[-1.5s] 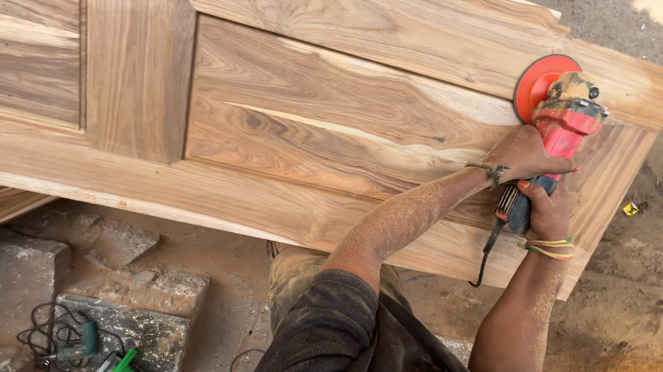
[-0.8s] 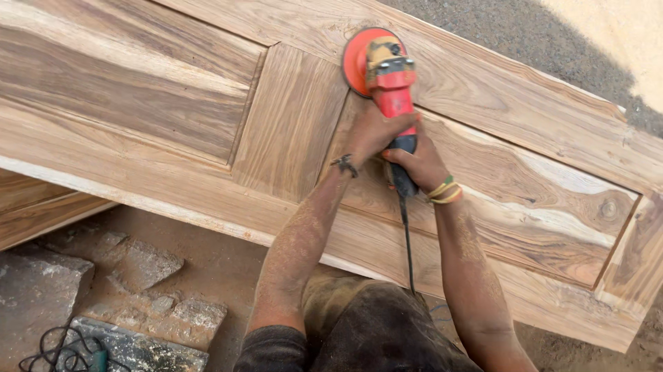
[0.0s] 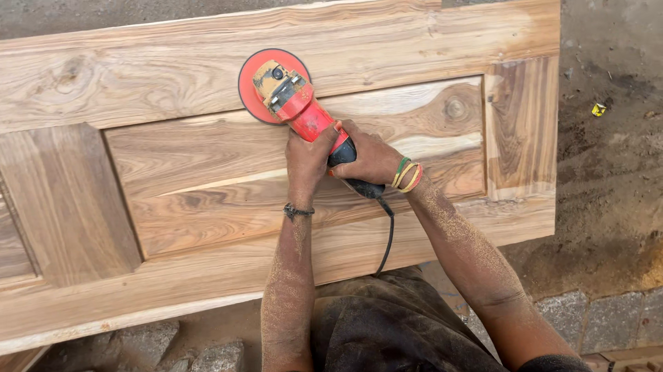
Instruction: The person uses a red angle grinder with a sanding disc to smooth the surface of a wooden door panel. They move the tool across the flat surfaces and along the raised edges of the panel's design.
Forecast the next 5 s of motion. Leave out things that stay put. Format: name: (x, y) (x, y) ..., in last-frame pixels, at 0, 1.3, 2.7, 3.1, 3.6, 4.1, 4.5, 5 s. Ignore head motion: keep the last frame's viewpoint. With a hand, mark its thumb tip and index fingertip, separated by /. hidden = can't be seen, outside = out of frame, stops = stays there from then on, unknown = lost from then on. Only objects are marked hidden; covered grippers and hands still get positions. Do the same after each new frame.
red angle grinder with sanding disc: (305, 114) (430, 123) (482, 93) (530, 77) (510, 83) (540, 68) (530, 86) (339, 120)
left hand: (338, 123)/(319, 119) (452, 144)/(428, 137) (518, 101)/(489, 100) (562, 92)/(527, 89) (538, 100)/(501, 96) (565, 84)/(531, 91) (553, 106)/(519, 104) (371, 130)/(350, 127)
right hand: (333, 175)/(337, 130) (421, 176)/(427, 151) (495, 148)/(496, 117) (528, 131)/(529, 107) (508, 129)/(510, 108) (533, 112)/(530, 94) (525, 132)/(525, 110) (364, 174)/(369, 131)

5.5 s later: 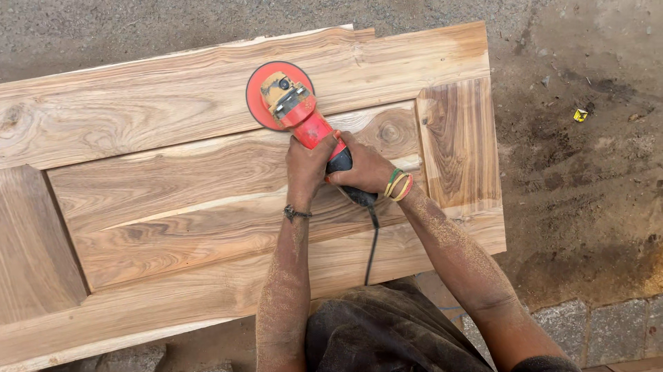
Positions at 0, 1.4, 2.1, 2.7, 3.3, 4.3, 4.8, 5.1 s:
red angle grinder with sanding disc: (308, 126) (468, 99) (441, 87) (443, 82) (465, 80) (263, 126) (360, 90) (486, 97)
left hand: (337, 132)/(316, 130) (494, 114)/(468, 112) (467, 103)/(443, 100) (476, 94)/(456, 94) (493, 93)/(469, 95) (295, 131)/(283, 130) (389, 103)/(367, 104) (512, 117)/(486, 117)
right hand: (331, 181)/(336, 138) (464, 144)/(470, 121) (445, 136)/(444, 122) (447, 132)/(449, 114) (462, 128)/(466, 107) (296, 177)/(297, 137) (376, 152)/(382, 112) (482, 152)/(485, 125)

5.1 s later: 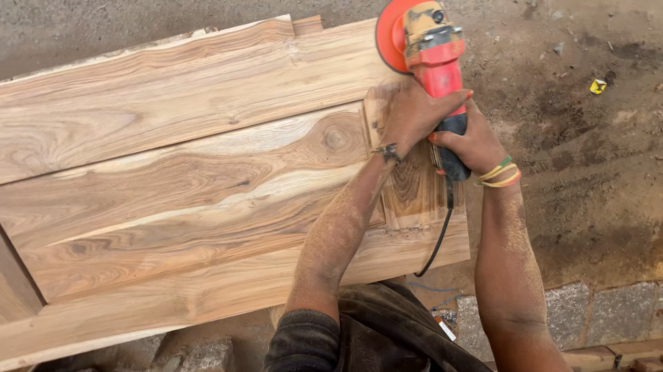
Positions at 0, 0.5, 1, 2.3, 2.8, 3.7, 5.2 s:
red angle grinder with sanding disc: (439, 70) (478, 118) (255, 127) (392, 136) (403, 219) (352, 91) (392, 167)
left hand: (465, 95)/(443, 93) (501, 147)/(469, 137) (274, 146)/(270, 138) (412, 158)/(394, 149) (406, 248)/(395, 233) (366, 115)/(355, 116) (404, 194)/(386, 187)
right hand: (434, 137)/(444, 103) (463, 176)/(467, 152) (271, 188)/(282, 152) (380, 185)/(394, 165) (373, 254)/(388, 238) (334, 141)/(350, 125) (370, 210)/(385, 194)

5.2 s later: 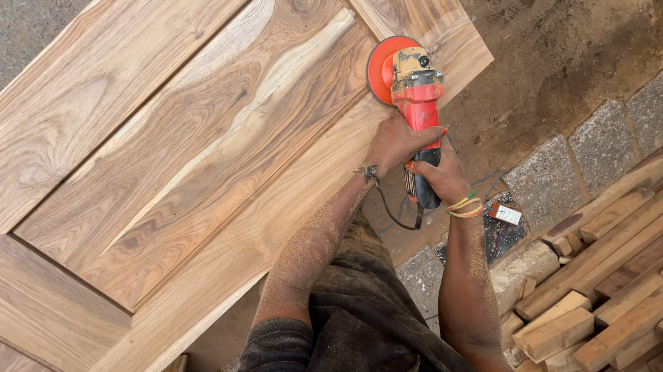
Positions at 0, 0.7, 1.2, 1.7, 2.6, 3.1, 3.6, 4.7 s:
red angle grinder with sanding disc: (418, 107) (336, 36) (345, 68) (458, 180) (454, 52) (355, 55) (374, 87) (361, 35)
left hand: (443, 134)/(417, 132) (364, 60)/(348, 64) (373, 94)/(356, 93) (468, 210)/(439, 183) (480, 79)/(447, 59) (382, 79)/(348, 74) (394, 113)/(362, 101) (385, 63)/(355, 51)
right hand: (411, 165)/(420, 140) (345, 111)/(355, 78) (349, 141)/(361, 112) (425, 224)/(444, 197) (434, 116)/(453, 78) (353, 122)/(366, 85) (363, 145)/(378, 114) (360, 97)/(370, 68)

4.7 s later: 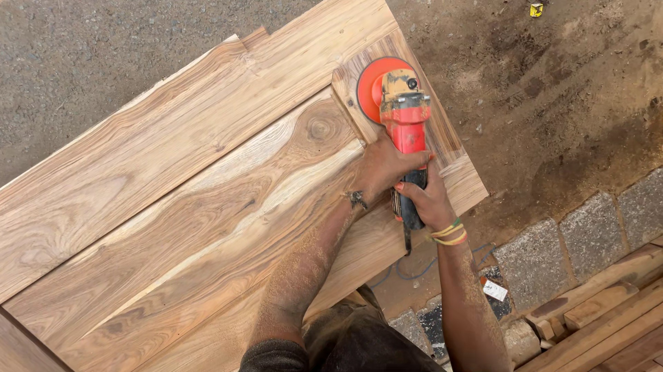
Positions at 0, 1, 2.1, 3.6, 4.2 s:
red angle grinder with sanding disc: (406, 129) (377, 104) (449, 225) (480, 227) (420, 133)
left hand: (428, 159)/(398, 139) (404, 130)/(381, 125) (462, 253)/(428, 222) (496, 256)/(473, 237) (446, 160)/(424, 151)
right hand: (401, 185)/(411, 156) (379, 162)/(390, 130) (431, 267)/(439, 245) (463, 269)/(469, 249) (419, 190)/(425, 161)

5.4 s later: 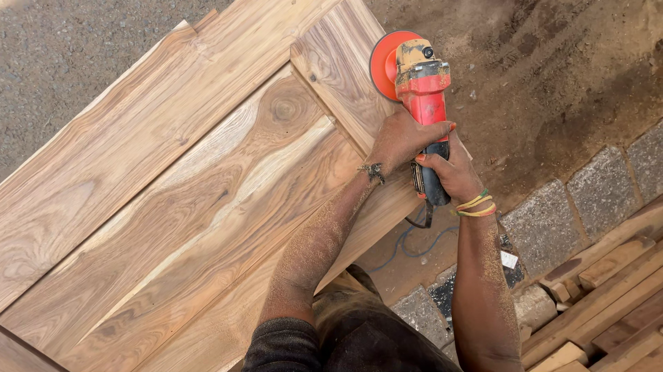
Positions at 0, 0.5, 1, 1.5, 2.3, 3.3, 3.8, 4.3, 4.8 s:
red angle grinder with sanding disc: (426, 100) (467, 144) (469, 133) (346, 96) (459, 151) (540, 133) (493, 199) (269, 312) (245, 331)
left hand: (451, 128)/(427, 130) (491, 172)/(461, 161) (490, 160)/(453, 142) (376, 117)/(356, 110) (480, 182)/(450, 161) (572, 166)/(522, 147) (529, 234)/(479, 205) (294, 319)/(279, 306) (268, 347)/(249, 322)
right hand: (422, 158)/(428, 130) (460, 193)/(465, 170) (459, 184)/(462, 165) (354, 157)/(361, 127) (446, 203)/(450, 182) (531, 189)/(528, 166) (494, 251)/(494, 222) (308, 347)/(298, 310) (285, 368)/(268, 320)

